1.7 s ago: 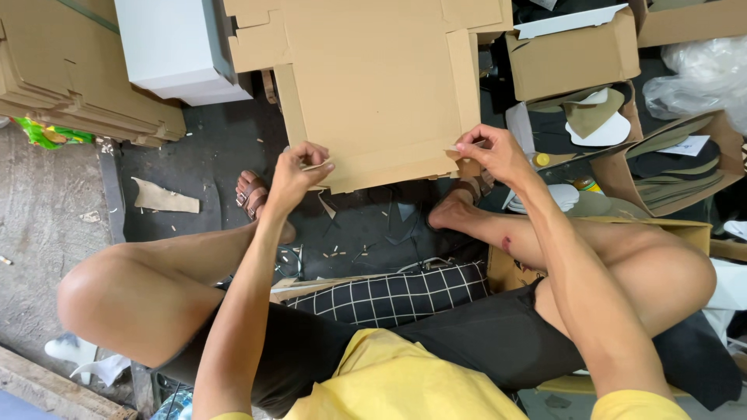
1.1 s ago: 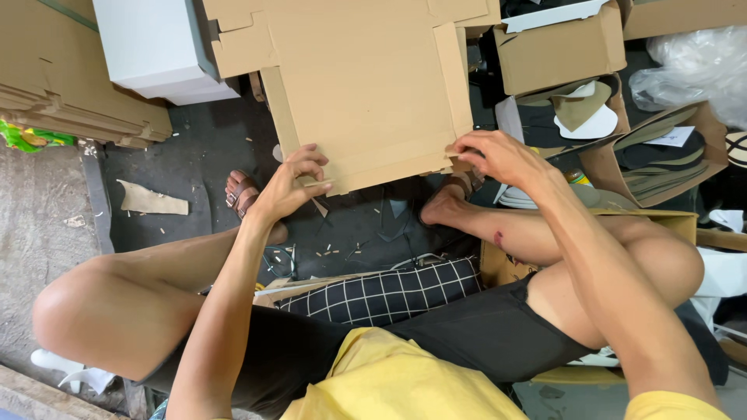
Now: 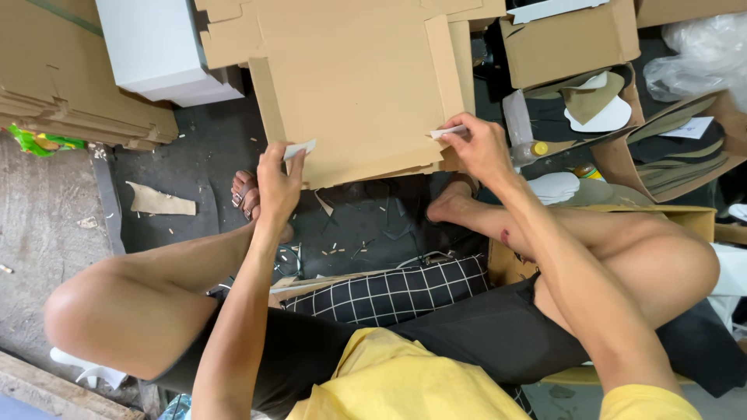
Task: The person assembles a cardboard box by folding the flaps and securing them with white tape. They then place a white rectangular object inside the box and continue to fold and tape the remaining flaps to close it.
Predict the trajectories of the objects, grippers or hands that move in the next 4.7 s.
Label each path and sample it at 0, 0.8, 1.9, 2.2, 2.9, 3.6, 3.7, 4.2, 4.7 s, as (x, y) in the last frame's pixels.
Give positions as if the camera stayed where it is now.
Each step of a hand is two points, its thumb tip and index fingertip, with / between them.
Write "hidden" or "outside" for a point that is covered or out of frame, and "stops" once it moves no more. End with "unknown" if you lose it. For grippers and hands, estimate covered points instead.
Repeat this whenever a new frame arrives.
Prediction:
left hand: (304, 153)/(300, 148) (317, 155)/(317, 150) (301, 158)/(318, 147) (300, 152)/(306, 148) (306, 149)/(309, 144) (315, 147)/(318, 144) stops
right hand: (442, 137)/(441, 130) (408, 141)/(402, 138) (408, 126)/(400, 124) (404, 134)/(407, 129) (365, 166)/(358, 136) (401, 223)/(393, 227) (390, 220)/(379, 223) (355, 218)/(344, 219) (388, 180)/(371, 175)

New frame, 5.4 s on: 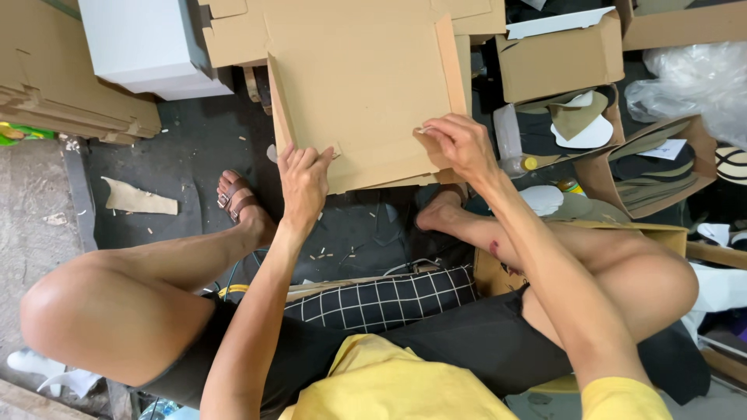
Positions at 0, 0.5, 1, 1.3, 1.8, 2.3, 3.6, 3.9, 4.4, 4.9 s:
left hand: (325, 157)/(332, 153) (321, 161)/(334, 148) (319, 160)/(336, 159) (316, 159)/(335, 158) (354, 163)/(361, 147) (429, 134)/(433, 121) (318, 193)/(306, 171) (303, 171)/(306, 164) (316, 157)/(329, 152) (320, 159)/(327, 164)
right hand: (426, 130)/(420, 129) (432, 131)/(417, 131) (423, 135)/(423, 132) (437, 133)/(430, 133) (434, 134)/(423, 133) (446, 130)/(435, 129) (425, 134)/(425, 135) (427, 132)/(420, 129) (426, 134)/(425, 135) (428, 136)/(425, 137)

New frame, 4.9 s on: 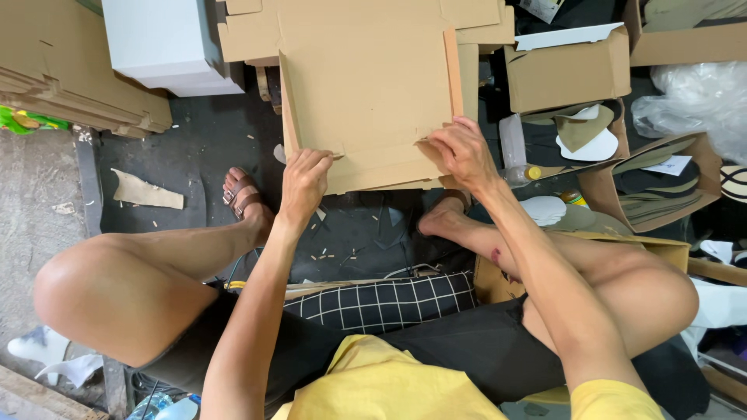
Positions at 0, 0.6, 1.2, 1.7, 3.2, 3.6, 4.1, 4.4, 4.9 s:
flat brown cardboard box blank with white underside: (366, 84) (367, 84) (362, 67) (367, 63) stops
left hand: (325, 158)/(332, 163) (342, 190)/(332, 156) (323, 154)/(326, 148) (318, 144)/(309, 119) (409, 149)/(420, 120) (421, 150)/(426, 121) (420, 153)/(422, 128) (422, 153)/(426, 130) (424, 159)/(428, 136)
right hand: (433, 139)/(430, 140) (422, 169)/(427, 139) (428, 127)/(428, 133) (439, 117)/(444, 110) (424, 138)/(422, 122) (424, 135)/(423, 119) (426, 138)/(427, 120) (428, 141)/(428, 123) (432, 151)/(435, 124)

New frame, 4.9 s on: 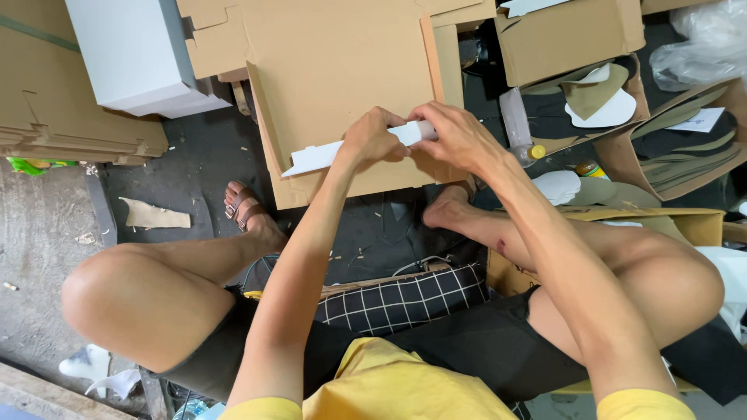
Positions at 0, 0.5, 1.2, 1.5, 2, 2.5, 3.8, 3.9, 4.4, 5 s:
flat brown cardboard box blank with white underside: (336, 68) (334, 67) (336, 74) (337, 72) (337, 75) (340, 77) (311, 63) (305, 62) (310, 69) (307, 86)
left hand: (407, 158)/(410, 132) (406, 146)/(406, 124) (409, 144)/(406, 137) (392, 148)/(403, 138) (384, 148)/(393, 140) (310, 164)/(316, 160) (362, 182)/(357, 179) (382, 178)/(383, 172) (288, 181)/(266, 177) (313, 211)/(316, 173)
right hand: (413, 149)/(413, 121) (417, 139)/(447, 101) (414, 138)/(412, 134) (415, 139)/(411, 134) (421, 141)/(412, 135) (412, 137)/(412, 136) (389, 180)/(382, 161) (381, 183)/(381, 170) (385, 171)/(385, 155) (410, 162)/(423, 168)

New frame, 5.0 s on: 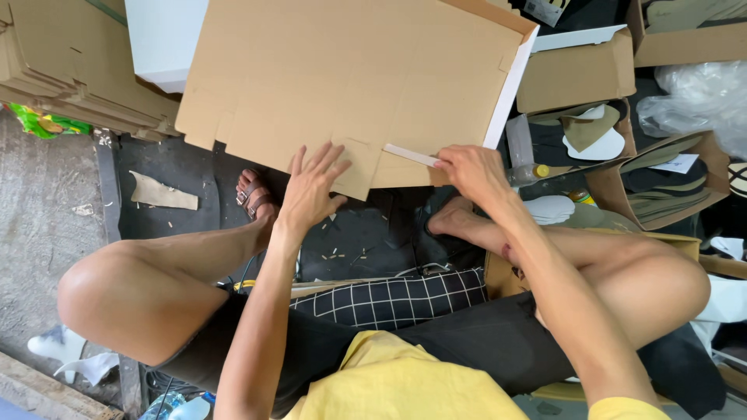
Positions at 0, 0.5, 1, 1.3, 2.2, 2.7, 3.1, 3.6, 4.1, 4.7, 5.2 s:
flat brown cardboard box blank with white underside: (356, 82) (363, 74) (357, 67) (352, 50) (353, 63) (350, 61) (358, 47) (361, 44) (362, 43) (356, 36) (362, 58)
left hand: (341, 199)/(349, 163) (367, 173)/(365, 154) (380, 123)/(374, 94) (395, 130)/(372, 88) (394, 138)/(368, 88) (373, 176)/(379, 147) (379, 158)/(394, 129) (324, 200)/(324, 139) (319, 176)/(317, 132) (320, 91)/(284, 51) (273, 154)/(258, 145)
right hand: (439, 162)/(450, 169) (387, 181)/(376, 142) (391, 111)/(407, 77) outside (399, 53)/(399, 20) (407, 51)/(395, 27) (381, 90)/(368, 82) (341, 179)/(336, 130) (340, 139)/(336, 126) (342, 79)/(320, 60) (387, 138)/(377, 137)

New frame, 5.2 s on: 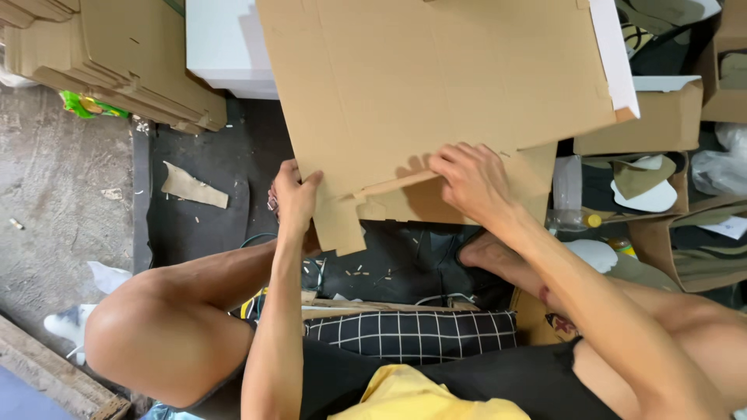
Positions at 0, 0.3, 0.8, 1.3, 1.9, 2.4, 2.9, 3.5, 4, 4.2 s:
flat brown cardboard box blank with white underside: (434, 89) (437, 101) (443, 100) (451, 106) (451, 102) (452, 112) (459, 88) (458, 77) (476, 78) (473, 78)
left hand: (322, 172)/(307, 159) (350, 187)/(324, 169) (414, 219)/(388, 224) (401, 217)/(390, 212) (422, 204)/(419, 201) (326, 171)/(309, 163) (334, 131)/(329, 120) (305, 27)/outside (299, 84)/(328, 41) (305, 83)/(327, 40)
right hand: (448, 176)/(438, 174) (460, 226)/(456, 190) (500, 180)/(517, 175) (491, 195)/(494, 189) (480, 216)/(489, 184) (391, 236)/(368, 199) (363, 169)/(375, 158) (360, 168)/(375, 137) stops

